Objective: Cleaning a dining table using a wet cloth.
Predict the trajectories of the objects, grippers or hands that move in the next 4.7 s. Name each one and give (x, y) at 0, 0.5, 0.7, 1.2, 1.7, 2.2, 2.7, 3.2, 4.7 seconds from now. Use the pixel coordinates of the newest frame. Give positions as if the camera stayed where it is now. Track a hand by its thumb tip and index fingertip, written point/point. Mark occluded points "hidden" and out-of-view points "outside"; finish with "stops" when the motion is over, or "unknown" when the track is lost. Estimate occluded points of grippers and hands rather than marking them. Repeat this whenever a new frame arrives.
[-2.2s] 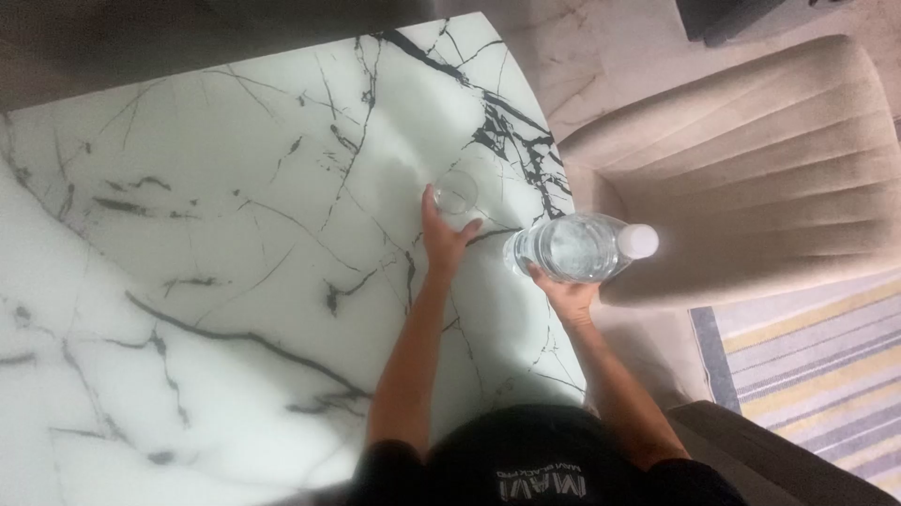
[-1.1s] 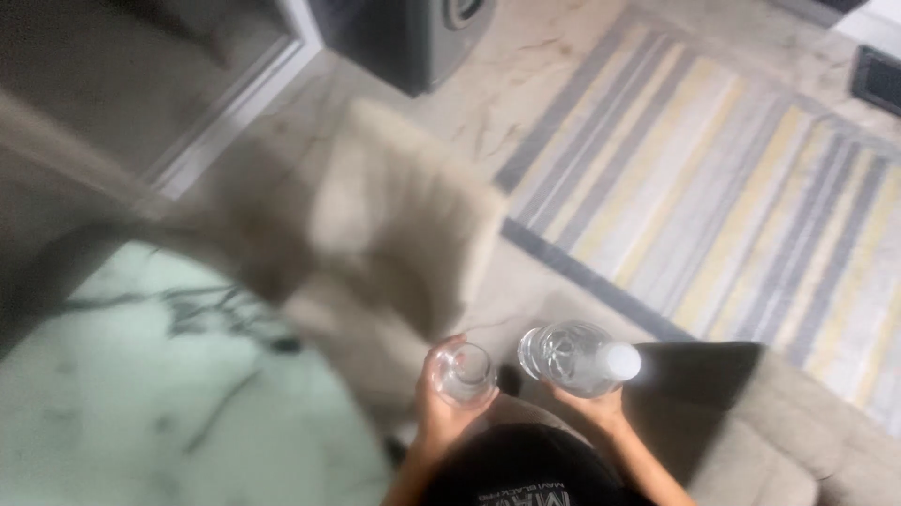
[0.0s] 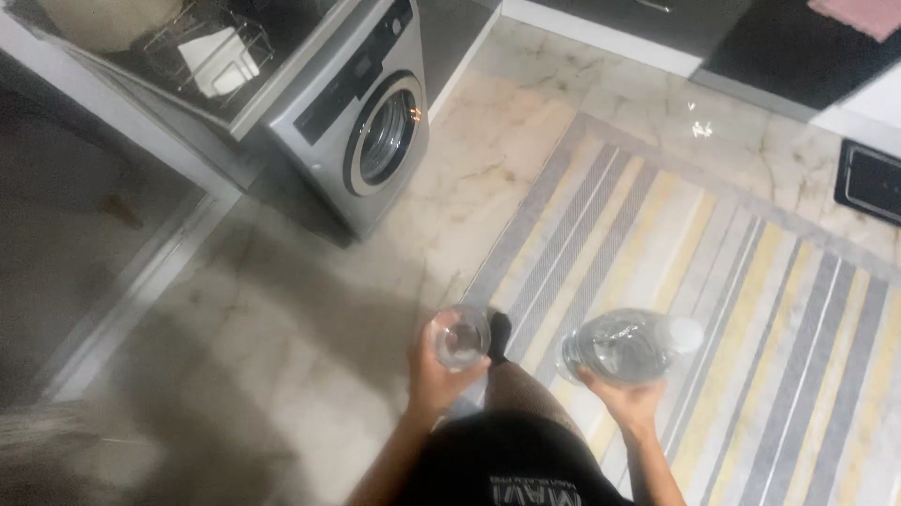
clear drinking glass: (459, 336) (435, 52) outside outside outside outside outside outside outside
plastic water bottle with white cap: (626, 347) (570, 18) outside outside outside outside outside hidden hidden
left hand: (487, 361)/(458, 316) (462, 76)/(448, 96) (450, 42)/(414, 31) outside outside outside outside outside outside
right hand: (581, 373)/(630, 329) (547, 89)/(578, 50) (520, 7)/outside outside outside outside outside outside outside

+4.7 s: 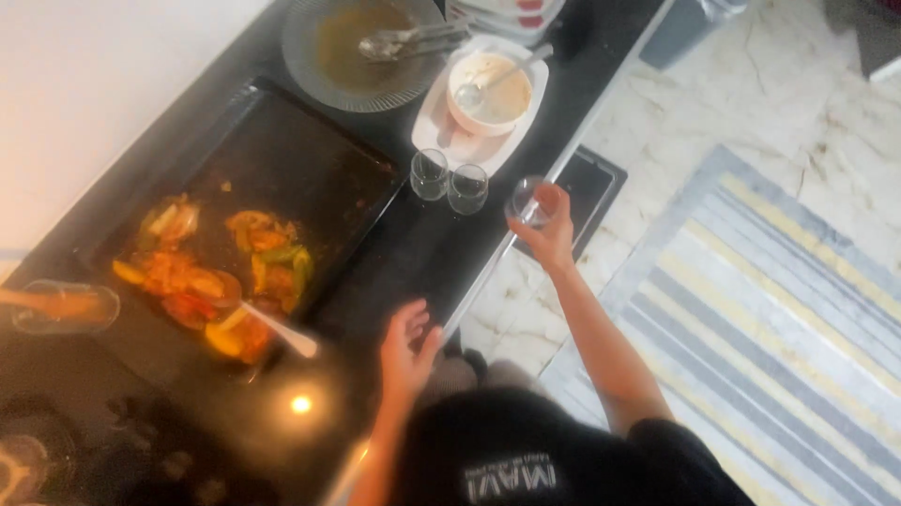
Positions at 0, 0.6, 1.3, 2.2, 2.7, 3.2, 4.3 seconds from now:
clear drinking glass: (531, 204) (515, 173) stops
left hand: (439, 331)/(422, 304) (440, 263)/(424, 240) (626, 97)/(619, 85) outside outside outside outside
right hand: (512, 220)/(546, 185) (501, 197)/(533, 149) (638, 49)/(632, 51) outside outside outside outside

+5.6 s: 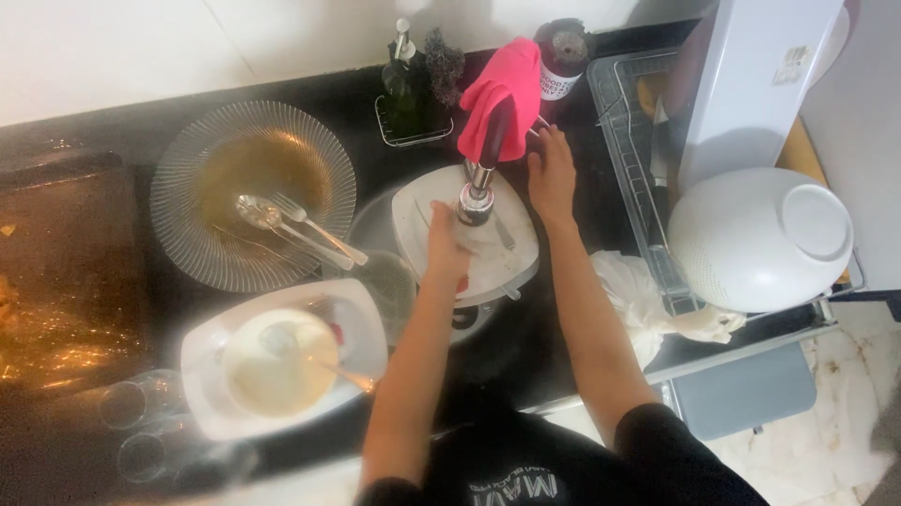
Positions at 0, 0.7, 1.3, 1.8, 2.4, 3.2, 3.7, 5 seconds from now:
white knitted dishcloth: (467, 236) (405, 185) (401, 104) (409, 101) (382, 201) (418, 282) (417, 282) (413, 295)
chrome faucet lever: (541, 128) hidden hidden hidden (531, 152) stops
left hand: (435, 204)/(458, 201) (376, 183)/(383, 163) (365, 96)/(375, 76) (371, 99)/(388, 76) (344, 204)/(357, 182) (402, 271)/(416, 254) (391, 279)/(400, 260) (405, 271)/(429, 275)
right hand: (533, 156)/(544, 129) (463, 136)/(451, 120) (422, 7)/(420, 13) (425, 12)/(428, 3) (423, 173)/(380, 185) (410, 251)/(412, 251) (425, 244)/(421, 237) (405, 281)/(402, 264)

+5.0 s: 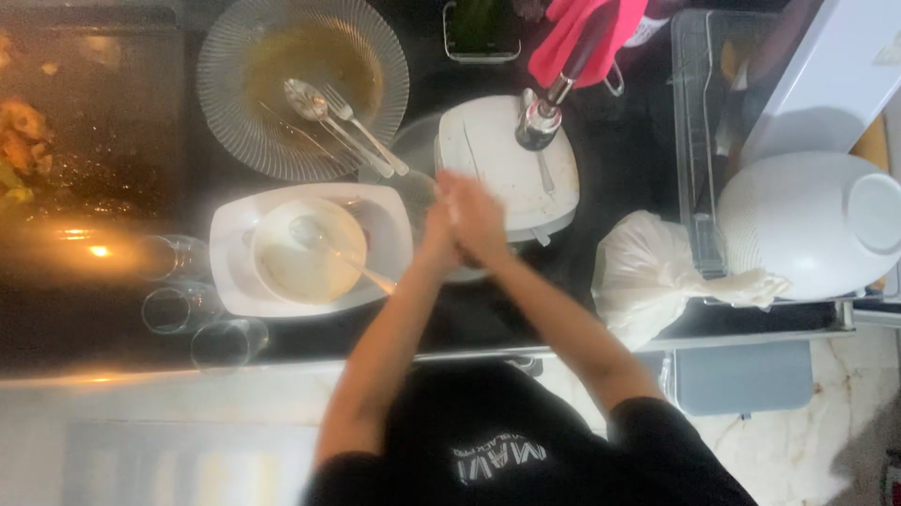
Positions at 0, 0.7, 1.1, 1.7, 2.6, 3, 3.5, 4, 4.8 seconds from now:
white knitted dishcloth: (450, 214) (465, 186) (459, 203) (443, 220) (453, 212) (455, 215) (461, 203) (478, 199) (449, 171)
pink cloth: (584, 38) (584, 38) (584, 38) (584, 38) (584, 38) (584, 38) (584, 38) (584, 38) (602, 9)
left hand: (445, 190)/(469, 199) (459, 181)/(478, 174) (432, 173)/(441, 168) (463, 207)/(458, 202) (443, 186)/(459, 194) (444, 187)/(455, 194) (452, 191)/(441, 180) (453, 178)/(456, 179) (446, 147)/(461, 144)
right hand: (449, 193)/(448, 177) (469, 148)/(461, 157) (476, 184)/(463, 167) (466, 174)/(469, 181) (446, 188)/(459, 184) (461, 185)/(465, 184) (484, 180)/(465, 177) (494, 175)/(475, 175) (617, 30)/outside

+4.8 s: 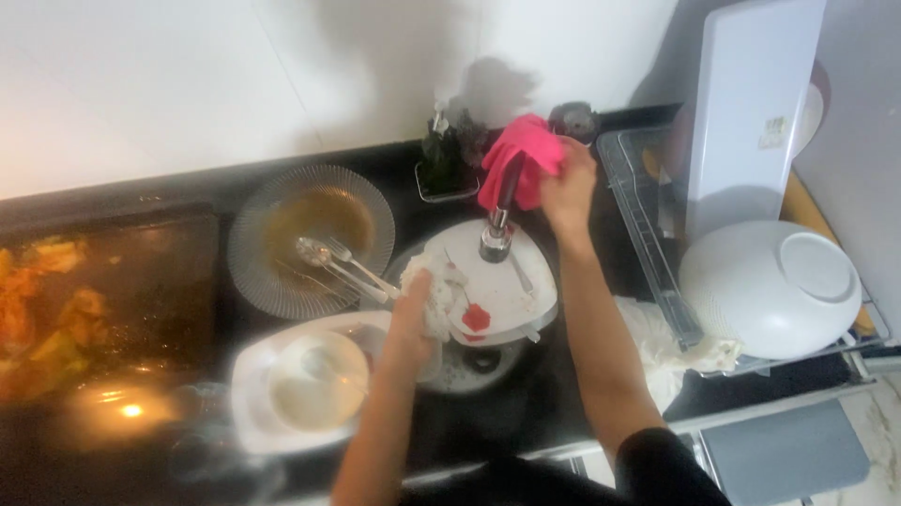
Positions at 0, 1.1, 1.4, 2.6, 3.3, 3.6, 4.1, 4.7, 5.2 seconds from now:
white knitted dishcloth: (431, 292) (422, 352) outside outside hidden hidden hidden hidden hidden
pink cloth: (520, 160) (456, 340) (373, 483) outside hidden hidden hidden hidden hidden
left hand: (424, 274)/(438, 269) (393, 346)/(417, 317) outside/(328, 473) outside unknown
right hand: (541, 168)/(555, 137) (477, 306)/(422, 307) (376, 441)/(340, 465) outside unknown

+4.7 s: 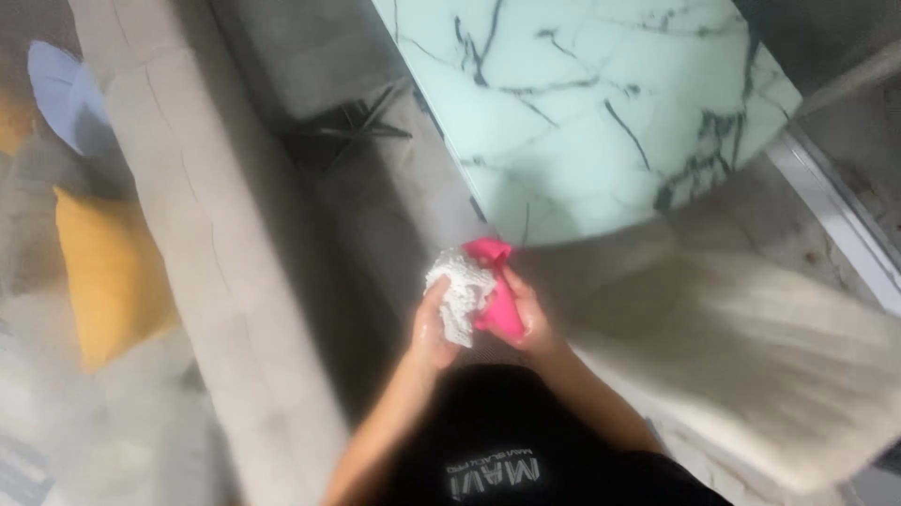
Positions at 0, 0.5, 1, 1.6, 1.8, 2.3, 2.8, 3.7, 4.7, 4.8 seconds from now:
white knitted dishcloth: (459, 292) (374, 92) outside outside outside outside outside outside outside outside
pink cloth: (496, 291) (402, 73) outside outside outside outside outside outside outside outside
left hand: (444, 278)/(469, 271) (356, 75)/(384, 83) outside outside outside outside outside outside outside outside
right hand: (503, 283)/(480, 266) (415, 48)/(386, 52) outside outside outside outside outside outside outside outside

